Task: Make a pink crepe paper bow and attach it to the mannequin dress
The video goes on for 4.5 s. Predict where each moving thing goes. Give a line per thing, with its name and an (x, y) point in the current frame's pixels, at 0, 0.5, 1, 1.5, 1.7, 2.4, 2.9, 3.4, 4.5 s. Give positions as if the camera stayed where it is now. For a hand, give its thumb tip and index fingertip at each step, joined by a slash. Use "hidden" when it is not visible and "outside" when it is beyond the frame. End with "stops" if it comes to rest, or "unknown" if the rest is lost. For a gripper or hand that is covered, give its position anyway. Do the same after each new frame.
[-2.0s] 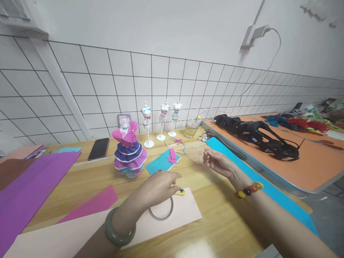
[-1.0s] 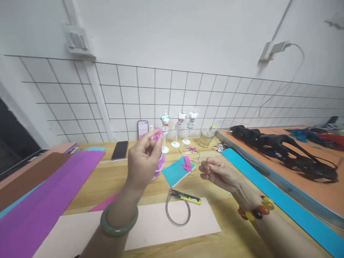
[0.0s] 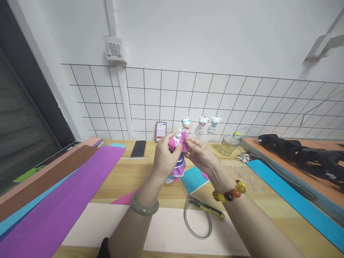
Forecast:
left hand: (180, 144)/(177, 135) (182, 146)/(180, 137) (184, 148)/(181, 140) (186, 149)/(183, 142) stops

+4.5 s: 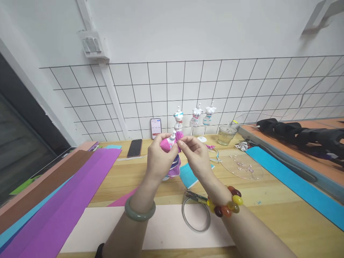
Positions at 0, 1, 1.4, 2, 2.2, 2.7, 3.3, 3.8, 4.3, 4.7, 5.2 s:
mannequin with ruffled paper dress and pink bow: (173, 158) (170, 155) (168, 154) (168, 155) (168, 155) (168, 155) (166, 156) (165, 157) (169, 159) stops
left hand: (177, 144)/(173, 137) (168, 138)/(167, 129) (163, 135)/(165, 130) (167, 137)/(167, 132) (167, 137)/(167, 132) (166, 137)/(163, 127) (166, 137)/(168, 131) (170, 139)/(166, 132) (176, 144)/(172, 134) (176, 144)/(171, 134) (175, 143)/(169, 131)
right hand: (180, 142)/(180, 142) (183, 141)/(179, 137) (181, 148)/(173, 135) (178, 148)/(171, 135) (177, 149)/(171, 135) (179, 147)/(172, 134) (175, 150)/(169, 135) (175, 148)/(170, 137) (178, 143)/(178, 138) (178, 143)/(178, 136) (178, 144)/(174, 135)

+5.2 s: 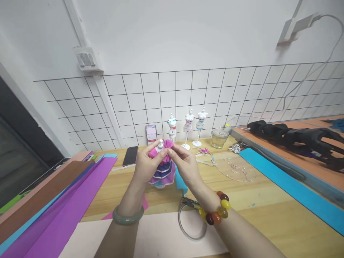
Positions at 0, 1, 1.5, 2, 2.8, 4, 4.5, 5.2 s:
mannequin with ruffled paper dress and pink bow: (162, 166) (161, 162) (160, 160) stops
yellow and black thread snips: (192, 204) (192, 204) (192, 204) (192, 204) (213, 232) (239, 203) (235, 200) (227, 189)
roll of double-sided tape: (192, 221) (192, 221) (192, 221) (192, 221) (192, 221) (194, 224) (195, 227) (196, 223)
left hand: (167, 150)/(162, 138) (158, 144)/(158, 135) (155, 143)/(152, 135) (155, 143)/(153, 135) (171, 231)/(169, 206) (197, 252)/(198, 257) (198, 254)/(199, 257) (199, 251)/(195, 245)
right hand: (170, 151)/(166, 142) (174, 149)/(172, 140) (183, 165)/(182, 159) unknown

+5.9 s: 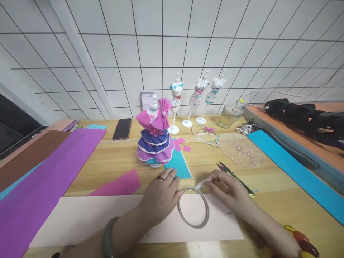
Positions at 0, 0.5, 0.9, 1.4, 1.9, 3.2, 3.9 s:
roll of double-sided tape: (193, 208) (196, 209) (190, 224) (198, 230) (199, 223) (218, 177) (217, 178)
small blue crepe paper piece: (178, 164) (178, 164) (178, 164) (178, 164) (178, 164) (178, 164) (184, 174)
left hand: (182, 192)/(181, 181) (185, 201)/(189, 193) (194, 208)/(195, 215) (202, 220)/(196, 227) (202, 215)/(196, 213) (161, 181)/(166, 186) (178, 193)/(182, 191)
right hand: (209, 183)/(208, 186) (214, 186)/(213, 187) (223, 186)/(222, 186) (213, 197)/(207, 197) (217, 192)/(208, 194) (223, 166)/(232, 153) (207, 190)/(198, 177)

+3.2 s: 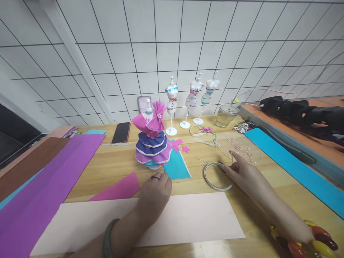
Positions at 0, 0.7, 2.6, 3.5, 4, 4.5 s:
small blue crepe paper piece: (176, 166) (183, 174) (185, 184) (192, 194) (172, 217) (103, 193)
small pink paper strip: (177, 143) (177, 143) (178, 157) (214, 150) (215, 156) (211, 165)
left hand: (160, 183)/(166, 188) (177, 194)/(182, 191) (184, 211)/(190, 206) (193, 231)/(200, 223) outside (67, 246)/(75, 235)
right hand: (222, 165)/(229, 152) (206, 189)/(196, 177) (184, 151)/(180, 153) (230, 156)/(228, 148) (232, 166)/(229, 156) (237, 167)/(225, 159)

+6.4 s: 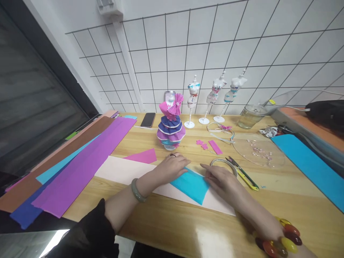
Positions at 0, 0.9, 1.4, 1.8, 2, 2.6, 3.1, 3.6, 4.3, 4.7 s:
small blue crepe paper piece: (191, 185) (193, 172) (193, 174) (194, 174) (195, 174) (196, 180) (196, 182) (194, 180) (185, 179) (184, 179)
left hand: (188, 172)/(191, 165) (191, 162)/(190, 166) (190, 162)/(188, 166) (191, 162)/(191, 165) (192, 164)/(192, 166) (194, 167)/(193, 170) (193, 166)/(191, 171) (191, 165)/(190, 168) (185, 165)/(187, 166) (184, 166)/(181, 168)
right hand: (208, 177)/(200, 167) (213, 172)/(210, 167) (213, 172)/(210, 158) (216, 166)/(214, 155) (214, 167)/(211, 160) (213, 168)/(209, 159) (214, 167)/(211, 154) (213, 168)/(211, 154) (210, 174)/(206, 160) (208, 177)/(204, 162)

